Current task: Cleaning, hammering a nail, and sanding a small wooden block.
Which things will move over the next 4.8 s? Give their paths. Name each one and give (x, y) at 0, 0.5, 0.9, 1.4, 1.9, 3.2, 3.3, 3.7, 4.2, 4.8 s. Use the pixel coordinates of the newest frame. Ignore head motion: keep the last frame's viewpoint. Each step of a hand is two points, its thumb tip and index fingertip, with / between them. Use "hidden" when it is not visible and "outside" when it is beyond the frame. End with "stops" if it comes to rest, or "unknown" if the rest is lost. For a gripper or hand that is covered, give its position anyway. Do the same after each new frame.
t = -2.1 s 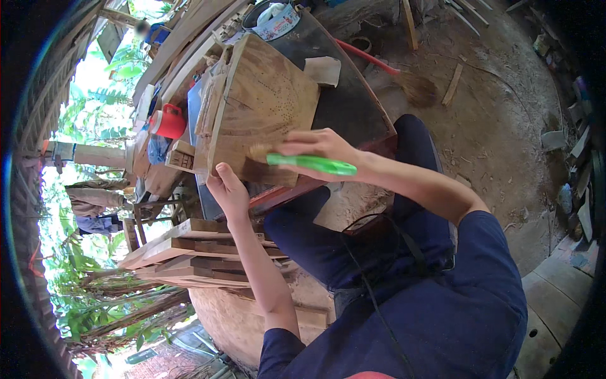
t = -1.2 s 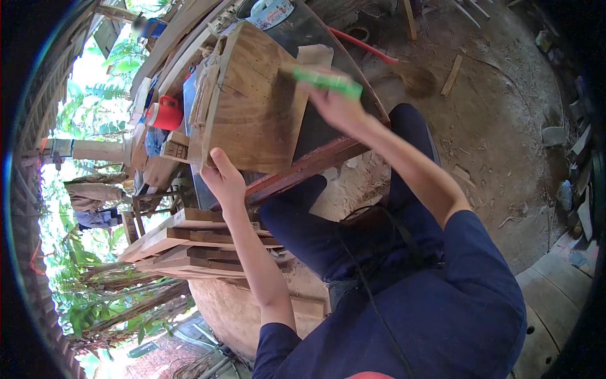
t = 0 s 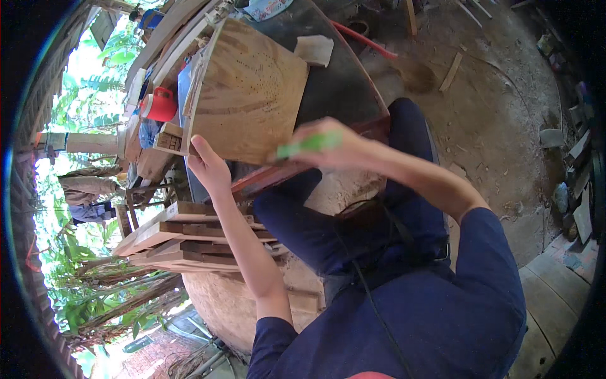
square wooden board: (246, 95) (249, 93) (244, 93) (244, 103) (322, 115) (317, 135) (321, 140) (321, 135) (318, 125) (318, 130)
green-handled paintbrush: (303, 147) (306, 95) (248, 104) (281, 49) (407, 11) (341, 141) (355, 92) (380, 103) (321, 187) (210, 184)
left hand: (192, 137)/(209, 144) (194, 134)/(210, 138) (191, 135)/(210, 146) (202, 138)/(219, 146) (336, 162)/(321, 132) (327, 197)/(306, 180) (335, 190)/(330, 178) (329, 181)/(339, 173) (339, 204)/(357, 201) (218, 192)/(227, 188)
right hand: (295, 153)/(293, 143) (293, 106)/(294, 100) (244, 115)/(240, 104) (258, 85)/(250, 77) (379, 19)/(376, 18) (333, 144)/(333, 135) (349, 109)/(349, 103) (368, 123)/(364, 111) (336, 180)/(311, 176) (343, 156)/(330, 142)

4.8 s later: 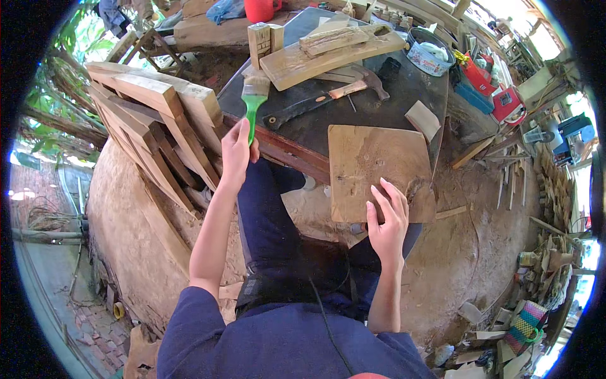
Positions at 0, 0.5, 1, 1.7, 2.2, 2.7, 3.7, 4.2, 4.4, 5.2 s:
claw hammer: (328, 98) (329, 96) (332, 90) (386, 161) (394, 173) (389, 177) (399, 185) (402, 182) (410, 191) (418, 199)
small metal nail: (351, 103) (351, 103) (351, 103) (351, 103) (351, 103) (370, 102) (386, 136) stops
left hand: (252, 121)/(256, 123) (297, 121)/(287, 106) (308, 110)/(293, 99) (350, 196)/(351, 219) (359, 110)/(346, 109) (369, 108)/(364, 103) (384, 141)/(383, 135) stops
right hand: (374, 205)/(377, 188) (373, 203)/(377, 189) (371, 202)/(375, 189) (396, 199)/(392, 163) (412, 155)/(407, 145) (401, 157)/(395, 145) (409, 158)/(403, 144) (416, 159)/(406, 145) (424, 165)/(412, 154) (425, 173)/(410, 167)

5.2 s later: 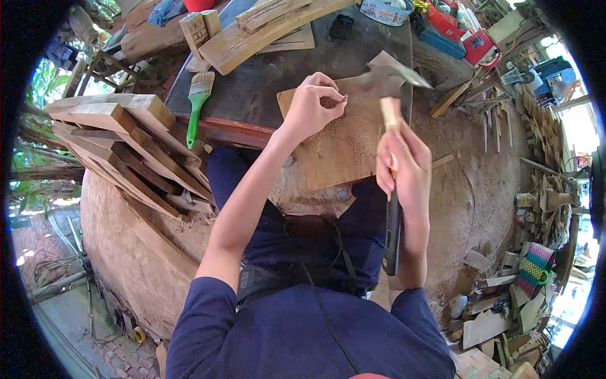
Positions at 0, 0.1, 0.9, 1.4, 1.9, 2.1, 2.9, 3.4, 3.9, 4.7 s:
claw hammer: (394, 156) (409, 155) (396, 160) (386, 157) (400, 152) (395, 155) (402, 153) (386, 158) (387, 142) (380, 142)
right hand: (394, 128)/(375, 123) (409, 133)/(388, 124) (391, 135)/(381, 151) (383, 135)/(370, 116) (391, 136)/(376, 124) (389, 132)/(372, 122) (396, 135)/(381, 114) (386, 132)/(373, 117) (386, 111)/(379, 102) (376, 109)/(374, 96)

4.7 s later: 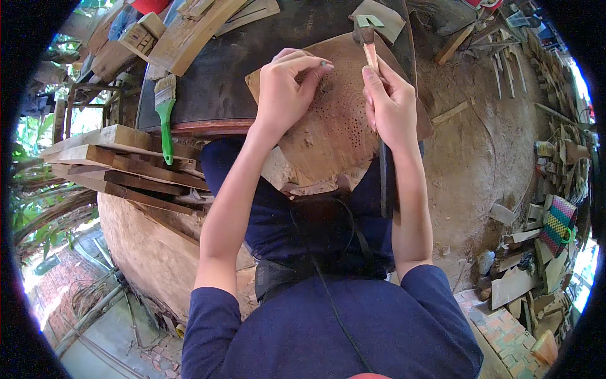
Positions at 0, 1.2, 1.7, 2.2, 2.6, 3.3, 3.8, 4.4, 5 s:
claw hammer: (379, 109) (380, 110) (397, 131) (388, 144) (384, 142) (386, 145) (384, 144) (392, 144) (391, 137)
left hand: (323, 68)/(325, 62) (325, 74)/(325, 60) (328, 73)/(304, 21) (326, 76)/(307, 23) (335, 84)/(309, 27) (351, 94)/(313, 46) stops
right hand: (366, 70)/(361, 54) (365, 70)/(362, 52) (386, 109)/(368, 78) (376, 117)/(357, 99) (367, 122)/(354, 90) (373, 123)/(360, 89) (369, 122)/(360, 82) (373, 126)/(362, 84) (378, 119)/(367, 77)

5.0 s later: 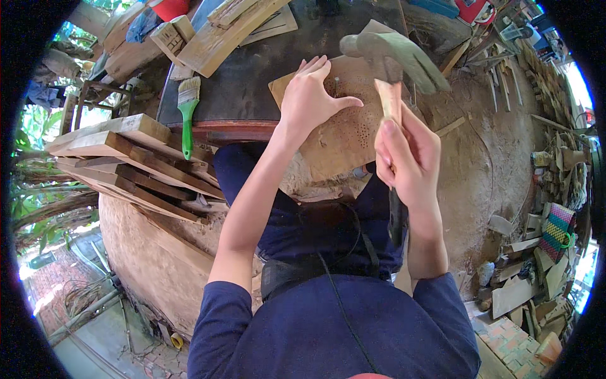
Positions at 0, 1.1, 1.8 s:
claw hammer: (393, 133) (379, 116) (374, 115)
small metal nail: (338, 80) (337, 80) (328, 72)
right hand: (382, 116)/(372, 85) (362, 92)/(360, 75) (358, 92)/(356, 74)

